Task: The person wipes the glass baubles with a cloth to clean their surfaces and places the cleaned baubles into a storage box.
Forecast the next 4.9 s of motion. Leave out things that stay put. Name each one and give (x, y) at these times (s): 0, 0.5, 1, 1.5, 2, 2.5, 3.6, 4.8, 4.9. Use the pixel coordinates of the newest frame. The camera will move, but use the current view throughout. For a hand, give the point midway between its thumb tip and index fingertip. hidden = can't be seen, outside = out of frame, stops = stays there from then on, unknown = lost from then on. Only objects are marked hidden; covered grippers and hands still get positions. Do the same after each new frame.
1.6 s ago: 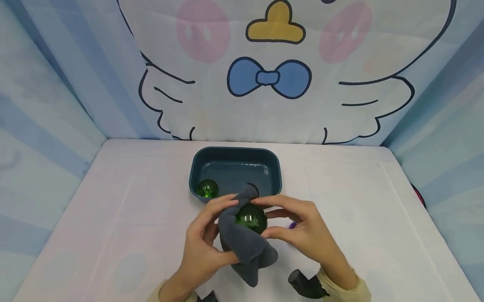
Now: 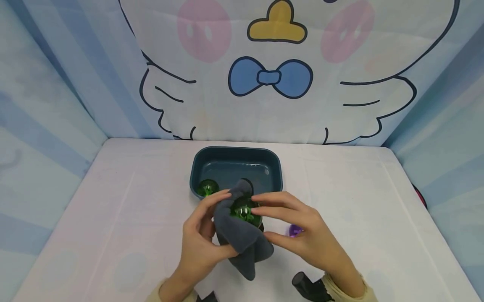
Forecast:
large green glass ball: (247, 213) (249, 215) (249, 214) (247, 215) (253, 217) stops
dark gray cloth: (240, 236) (241, 239) (242, 238) (242, 241) (242, 239) (243, 241) stops
left hand: (239, 215) (243, 219) (242, 219) (240, 215) (246, 224) (243, 220) stops

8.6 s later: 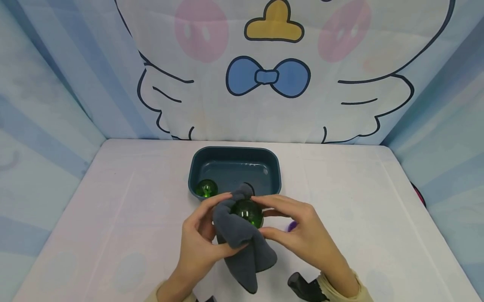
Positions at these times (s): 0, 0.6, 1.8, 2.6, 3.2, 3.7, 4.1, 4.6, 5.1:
right hand: (257, 213) (254, 221) (256, 218) (253, 222) (258, 215) (253, 223) (254, 223) (256, 215) (252, 223)

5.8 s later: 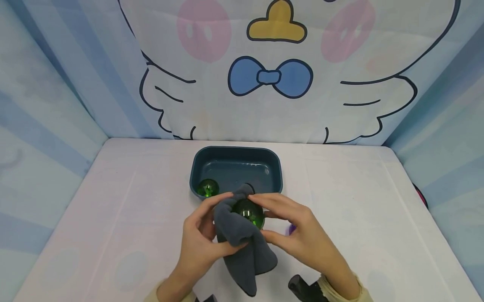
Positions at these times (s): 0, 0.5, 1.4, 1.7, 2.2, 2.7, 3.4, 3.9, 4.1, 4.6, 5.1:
large green glass ball: (249, 215) (249, 215) (249, 216) (250, 216) (250, 215) (249, 215) (252, 215) (246, 212) (247, 212) (250, 204) (256, 209)
right hand: (256, 214) (252, 223) (256, 218) (253, 226) (256, 214) (256, 218) (258, 214) (257, 220) (253, 220) (256, 216) (262, 208)

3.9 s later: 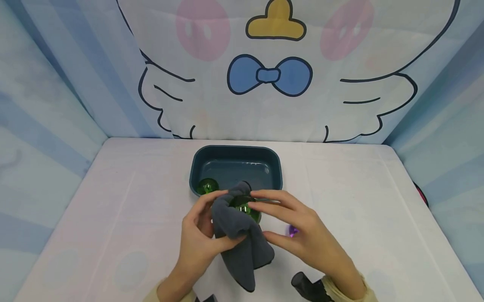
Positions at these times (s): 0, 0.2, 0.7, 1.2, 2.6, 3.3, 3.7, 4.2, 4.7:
left hand: (236, 210) (232, 215) (234, 211) (242, 220) stops
right hand: (256, 218) (252, 218) (255, 214) (261, 207) (258, 208) (257, 218) (258, 212) (256, 223) (259, 213)

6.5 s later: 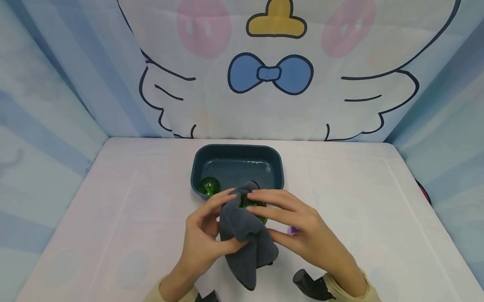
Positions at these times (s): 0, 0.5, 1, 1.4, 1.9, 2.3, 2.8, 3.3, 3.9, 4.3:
right hand: (257, 219) (261, 209) (258, 215) (260, 213) (259, 211) (256, 214) (259, 210) (256, 213) (256, 212) (257, 209)

